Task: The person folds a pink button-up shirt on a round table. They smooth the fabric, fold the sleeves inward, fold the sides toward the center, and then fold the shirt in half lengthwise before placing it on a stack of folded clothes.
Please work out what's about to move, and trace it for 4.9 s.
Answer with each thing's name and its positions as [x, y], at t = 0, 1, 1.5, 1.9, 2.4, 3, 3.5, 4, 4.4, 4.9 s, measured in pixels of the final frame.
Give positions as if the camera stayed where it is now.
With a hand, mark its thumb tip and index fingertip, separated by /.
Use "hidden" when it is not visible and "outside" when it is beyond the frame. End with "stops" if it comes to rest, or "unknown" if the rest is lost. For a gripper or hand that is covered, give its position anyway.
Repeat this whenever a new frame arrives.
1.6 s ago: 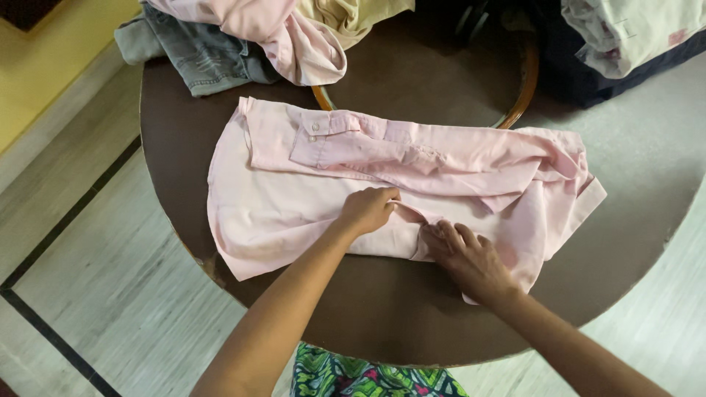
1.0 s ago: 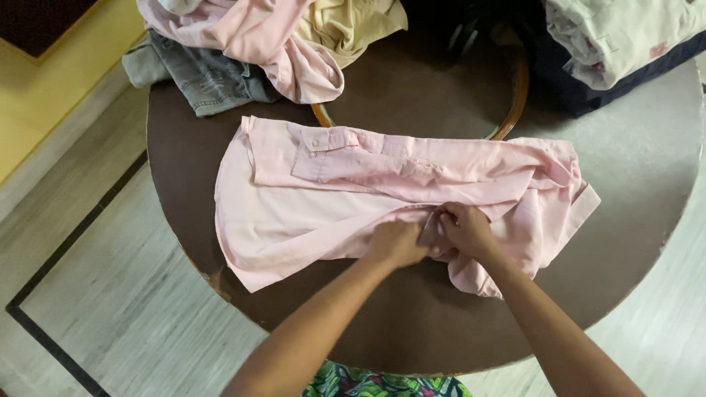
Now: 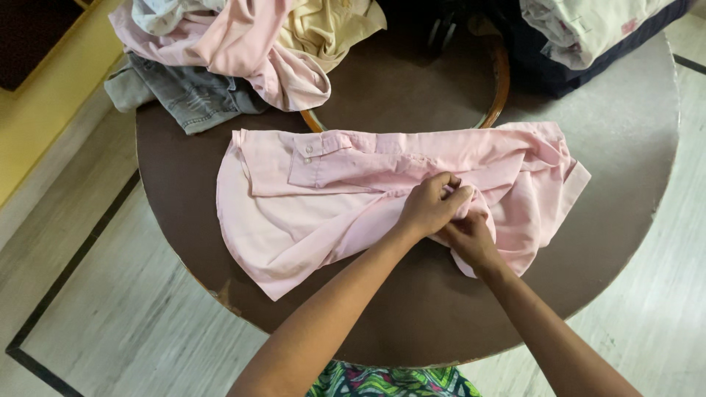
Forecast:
left hand: [468, 191]/[457, 186] [370, 110]/[377, 108] [411, 160]/[400, 163] [421, 224]/[411, 210] [372, 243]/[373, 225] [296, 236]/[289, 228] [224, 236]/[226, 233] [229, 202]/[219, 197] [208, 226]/[207, 207] [263, 157]/[254, 149]
right hand: [437, 222]/[434, 222] [500, 263]/[514, 258] [519, 266]/[543, 236] [525, 225]/[548, 224] [578, 234]/[573, 228] [367, 223]/[360, 220] [351, 233]/[355, 225] [369, 209]/[371, 202] [379, 220]/[380, 209] [425, 188]/[430, 155]

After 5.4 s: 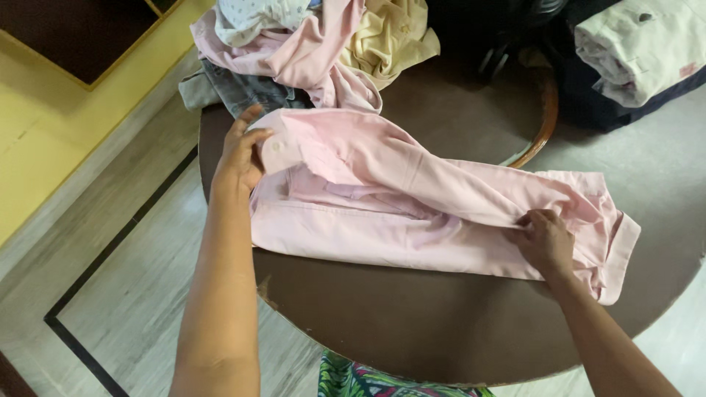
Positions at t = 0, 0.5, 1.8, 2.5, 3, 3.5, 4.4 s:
pink button-up shirt: [436, 210] [437, 211] [441, 215] [434, 232] [428, 235] [425, 237] [424, 239]
left hand: [270, 132]/[258, 106] [266, 203]/[251, 187] [324, 188]/[319, 168] [324, 188]/[314, 185] [292, 190]/[285, 185] [311, 221]/[301, 197] [281, 207]/[272, 188]
right hand: [512, 234]/[523, 227] [543, 236]/[544, 227] [579, 227]/[564, 216] [482, 269]/[502, 224] [490, 248]/[517, 214] [486, 250]/[511, 216] [496, 248]/[514, 218]

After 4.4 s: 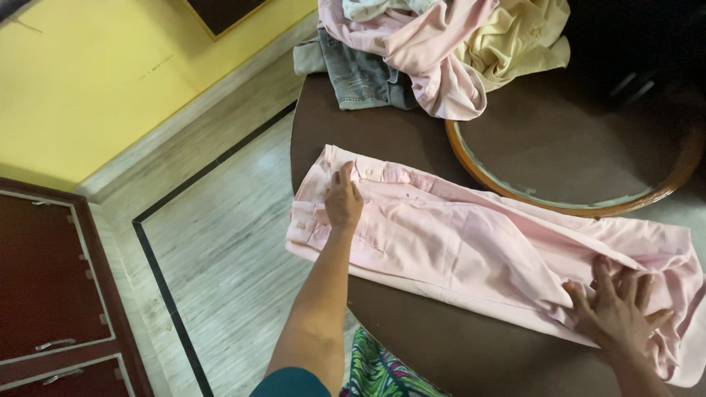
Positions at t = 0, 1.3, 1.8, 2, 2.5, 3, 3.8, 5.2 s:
pink button-up shirt: [491, 256] [494, 262] [499, 260] [501, 258] [505, 262] [505, 260] [504, 265] [527, 272]
left hand: [352, 184]/[350, 164] [394, 229]/[384, 194] [395, 222]/[383, 188] [391, 225]/[382, 191] [381, 202]/[371, 177] [379, 211]/[369, 187] [401, 232]/[395, 201] [413, 206]/[391, 174]
right hand: [570, 288]/[601, 262] [569, 281]/[602, 255] [566, 285]/[577, 285] [581, 276]/[586, 271] [551, 269]/[562, 246] [590, 275]/[595, 262] [529, 270]/[560, 240] [466, 246]/[487, 213]

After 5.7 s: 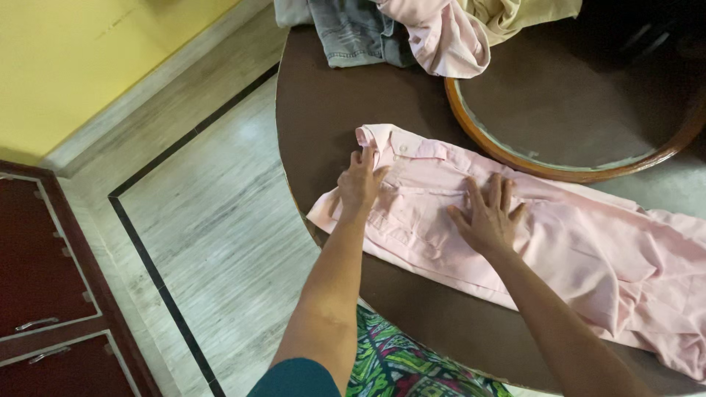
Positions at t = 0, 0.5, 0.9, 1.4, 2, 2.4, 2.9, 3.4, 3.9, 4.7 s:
pink button-up shirt: [524, 243] [538, 245] [547, 249] [558, 248] [571, 246] [584, 254] [597, 262] [604, 260] [599, 260] [632, 276]
left hand: [388, 170]/[371, 147] [491, 187]/[474, 179] [441, 219]/[426, 171] [480, 162]/[477, 158] [472, 180]/[476, 156] [502, 162]/[515, 154] [506, 155]/[508, 148] [513, 177]/[522, 149] [488, 165]/[489, 157] [530, 215]/[541, 209]
right hand: [450, 210]/[471, 180] [500, 183]/[456, 170] [492, 183]/[449, 189] [517, 181]/[475, 191] [495, 212]/[500, 211] [490, 229]/[495, 218] [478, 252]/[492, 225] [517, 255]/[537, 231] [456, 263]/[484, 231] [619, 281]/[678, 278]

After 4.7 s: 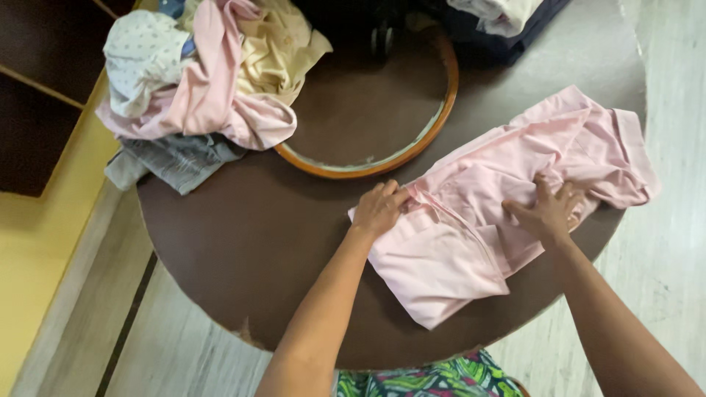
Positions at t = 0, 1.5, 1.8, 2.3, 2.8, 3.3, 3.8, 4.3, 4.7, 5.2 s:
pink button-up shirt: [502, 198] [526, 193] [530, 190] [528, 182] [498, 202] [483, 222] [505, 204] [505, 200] [493, 203] [491, 199]
left hand: [402, 206]/[406, 196] [429, 179]/[442, 180] [437, 188]/[438, 172] [405, 191]/[437, 169] [428, 180]/[424, 190] [363, 245]/[428, 217] [426, 192]/[431, 187] [439, 190]/[433, 186] [435, 196]/[421, 160] [411, 198]/[435, 190]
right hand: [503, 206]/[537, 175] [520, 267]/[513, 261] [519, 268]/[526, 260] [523, 285]/[551, 253] [535, 276]/[533, 260] [529, 309]/[509, 261] [519, 268]/[526, 251] [543, 259]/[534, 258] [522, 257]/[555, 248] [541, 276]/[529, 243]

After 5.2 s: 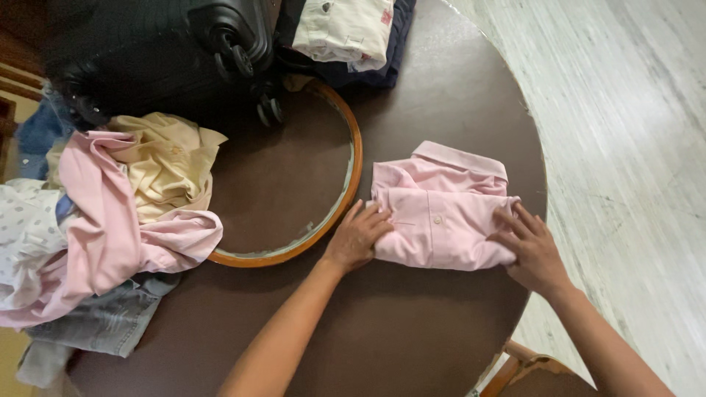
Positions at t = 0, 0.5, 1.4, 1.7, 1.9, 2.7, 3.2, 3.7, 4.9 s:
pink button-up shirt: [443, 212] [451, 194] [437, 163] [454, 138] [451, 123] [444, 10] outside outside outside
left hand: [375, 244]/[393, 227] [396, 208]/[368, 200] [364, 166]/[375, 159] [380, 159]/[382, 143] [389, 136]/[384, 130] [393, 33]/[371, 24] outside outside outside
right hand: [518, 258]/[493, 234] [512, 197]/[522, 201] [501, 160]/[486, 139] [511, 131]/[497, 120] [499, 98]/[497, 100] outside outside outside outside

